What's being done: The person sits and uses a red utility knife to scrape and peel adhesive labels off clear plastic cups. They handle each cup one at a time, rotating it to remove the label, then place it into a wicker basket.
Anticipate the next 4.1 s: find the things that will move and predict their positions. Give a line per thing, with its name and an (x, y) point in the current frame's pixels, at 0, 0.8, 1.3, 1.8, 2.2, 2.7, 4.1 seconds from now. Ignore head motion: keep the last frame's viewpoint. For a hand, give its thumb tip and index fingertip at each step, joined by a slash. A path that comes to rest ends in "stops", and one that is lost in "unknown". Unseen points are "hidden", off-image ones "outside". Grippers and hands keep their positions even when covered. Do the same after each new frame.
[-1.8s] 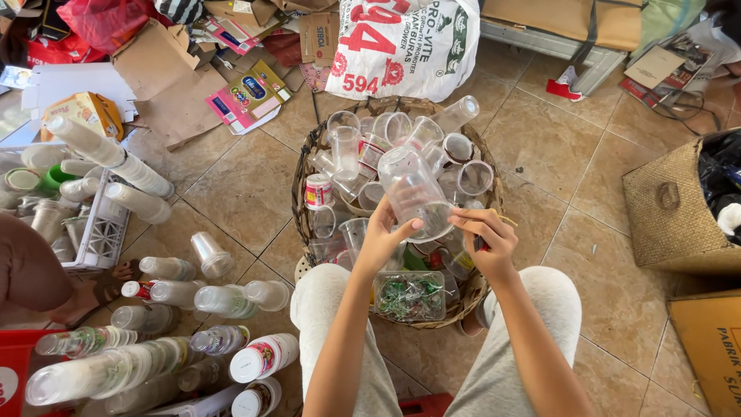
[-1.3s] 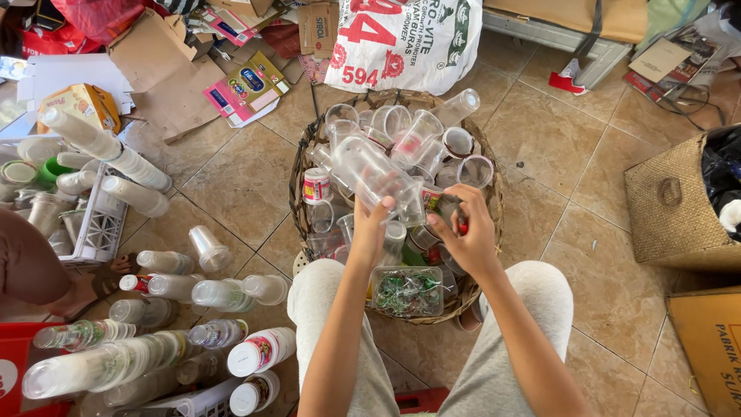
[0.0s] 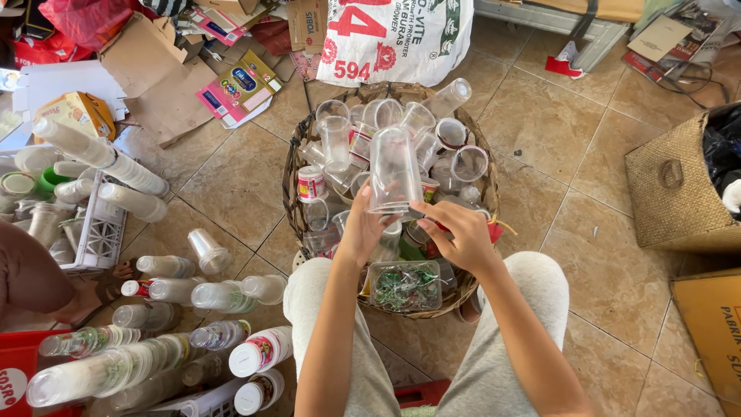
large clear plastic cup: (394, 171) (369, 188) (366, 195) (353, 199) (358, 204) (348, 193) (359, 203)
red utility knife: (446, 225) (455, 216) (436, 229) (430, 232) (435, 233) (428, 231) (442, 227)
left hand: (364, 187)/(375, 173) (391, 224)/(356, 176) (396, 229)/(351, 180) (399, 215)/(346, 185) (404, 215)/(351, 193) (380, 202)/(337, 180) (403, 217)/(352, 180)
right hand: (420, 219)/(412, 201) (445, 219)/(438, 187) (424, 230)/(420, 193) (410, 231)/(406, 215) (415, 223)/(410, 225) (402, 223)/(402, 223) (421, 220)/(417, 219)

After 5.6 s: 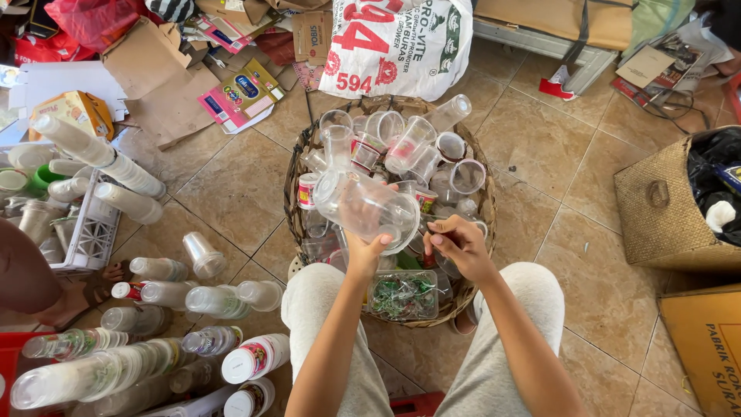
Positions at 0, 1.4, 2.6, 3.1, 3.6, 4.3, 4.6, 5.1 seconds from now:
large clear plastic cup: (366, 208) (367, 208) (354, 219) (359, 218) (357, 216) stops
left hand: (408, 230)/(368, 186) (412, 224)/(347, 198) (407, 214)/(345, 193) (413, 221)/(352, 198) (406, 220)/(349, 207) (399, 214)/(335, 206) (410, 216)/(348, 208) (403, 212)/(345, 200)
right hand: (435, 237)/(425, 226) (425, 233)/(428, 212) (420, 243)/(419, 218) (418, 240)/(427, 231) (416, 236)/(416, 217) (414, 235)/(424, 240) stops

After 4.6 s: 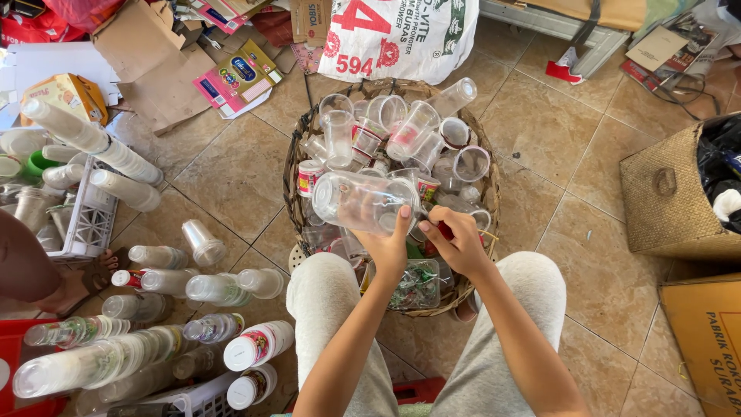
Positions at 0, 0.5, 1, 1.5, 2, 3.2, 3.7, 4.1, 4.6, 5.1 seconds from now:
large clear plastic cup: (365, 204) (362, 202) (360, 202) (376, 206) (377, 205) (358, 186) (352, 191) (349, 197) (368, 193) (363, 192)
left hand: (411, 206)/(348, 197) (405, 202)/(345, 189) (403, 209)/(344, 190) (421, 223)/(367, 196) (423, 227)/(380, 193) (387, 212)/(346, 175) (390, 206)/(348, 179) (393, 215)/(328, 187) (411, 215)/(360, 179) (406, 214)/(363, 182)
right hand: (420, 222)/(431, 229) (419, 220)/(426, 231) (422, 221)/(428, 231) (434, 211)/(438, 223) (436, 220)/(442, 228) (425, 220)/(416, 201) (419, 226)/(412, 196) (409, 223)/(408, 200) (419, 223)/(416, 196) (420, 220)/(423, 203)

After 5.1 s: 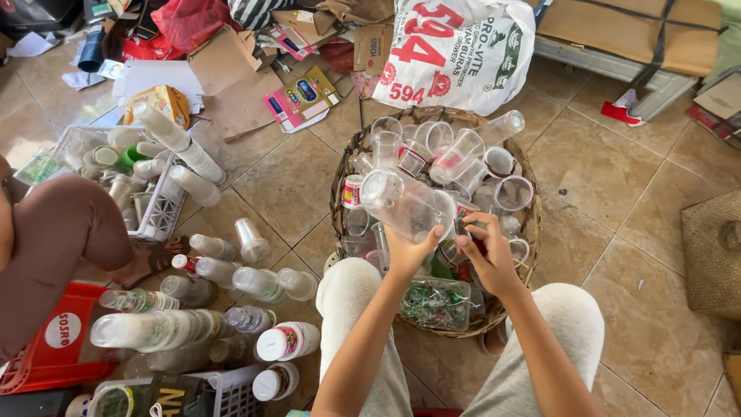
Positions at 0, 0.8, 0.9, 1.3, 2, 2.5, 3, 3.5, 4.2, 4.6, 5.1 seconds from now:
large clear plastic cup: (408, 205) (409, 210) (413, 209) (413, 206) (415, 204) (427, 208) (423, 207) (416, 206) (420, 201) (411, 200) (421, 209)
red utility knife: (472, 237) (474, 244) (475, 243) (474, 236) (478, 236) (482, 236) (481, 239) (477, 252) (482, 241) stops
left hand: (447, 230)/(408, 196) (452, 236)/(422, 198) (451, 238)/(421, 199) (449, 235)/(412, 196) (452, 233)/(422, 195) (464, 241)/(431, 198) (454, 241)/(433, 201) (456, 247)/(426, 189) (447, 244)/(413, 184) (435, 233)/(405, 177) (460, 243)/(427, 190)
right hand: (460, 236)/(464, 221) (469, 236)/(468, 208) (470, 234)/(469, 207) (471, 232)/(469, 203) (473, 236)/(476, 199) (476, 226)/(480, 191) (477, 228)/(477, 195) (477, 231)/(471, 199) (480, 236)/(480, 204) (466, 241)/(472, 205) (471, 238)/(484, 200)

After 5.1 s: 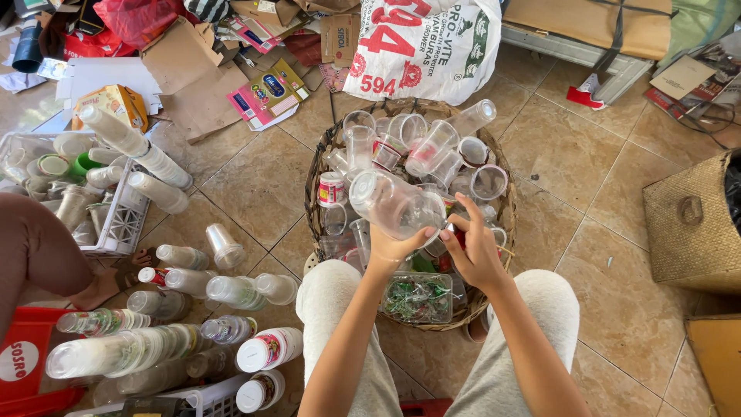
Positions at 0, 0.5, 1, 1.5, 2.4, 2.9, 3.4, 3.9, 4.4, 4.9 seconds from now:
left hand: (437, 237)/(401, 185) (437, 241)/(410, 188) (430, 241)/(385, 174) (436, 255)/(411, 186) (409, 230)/(369, 180) (419, 226)/(360, 187) (430, 229)/(380, 189) (424, 219)/(367, 177) (429, 225)/(378, 184) (435, 235)/(381, 181)
right hand: (448, 232)/(458, 193) (450, 232)/(459, 194) (450, 233)/(449, 195) (457, 227)/(455, 188) (452, 231)/(451, 194) (440, 234)/(444, 198) (443, 229)/(449, 192) (443, 232)/(444, 196) (446, 233)/(450, 198) (454, 228)/(455, 193)

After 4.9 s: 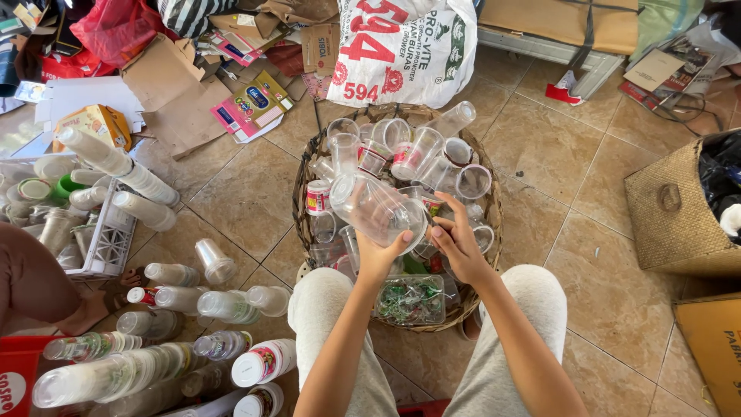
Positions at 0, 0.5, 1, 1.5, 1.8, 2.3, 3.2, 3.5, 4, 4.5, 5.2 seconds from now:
large clear plastic cup: (377, 212) (373, 210) (364, 210) (355, 196) (358, 197) (368, 205) (370, 210) (369, 209) (376, 210) (372, 206) (379, 202)
left hand: (417, 234)/(361, 184) (414, 238)/(357, 185) (405, 241)/(348, 184) (368, 223)/(345, 186) (395, 233)/(342, 190) (418, 234)/(364, 191) (420, 240)/(380, 196) (418, 238)/(378, 193) (426, 248)/(390, 197) (412, 248)/(375, 192) (422, 242)/(364, 189)
right hand: (436, 226)/(435, 191) (431, 231)/(427, 199) (431, 231)/(423, 200) (424, 236)/(416, 211) (421, 235)/(416, 220) (427, 233)/(423, 201) (431, 228)/(423, 191) (431, 229)/(426, 196) (433, 227)/(429, 193) (428, 234)/(424, 201) (432, 224)/(429, 195)

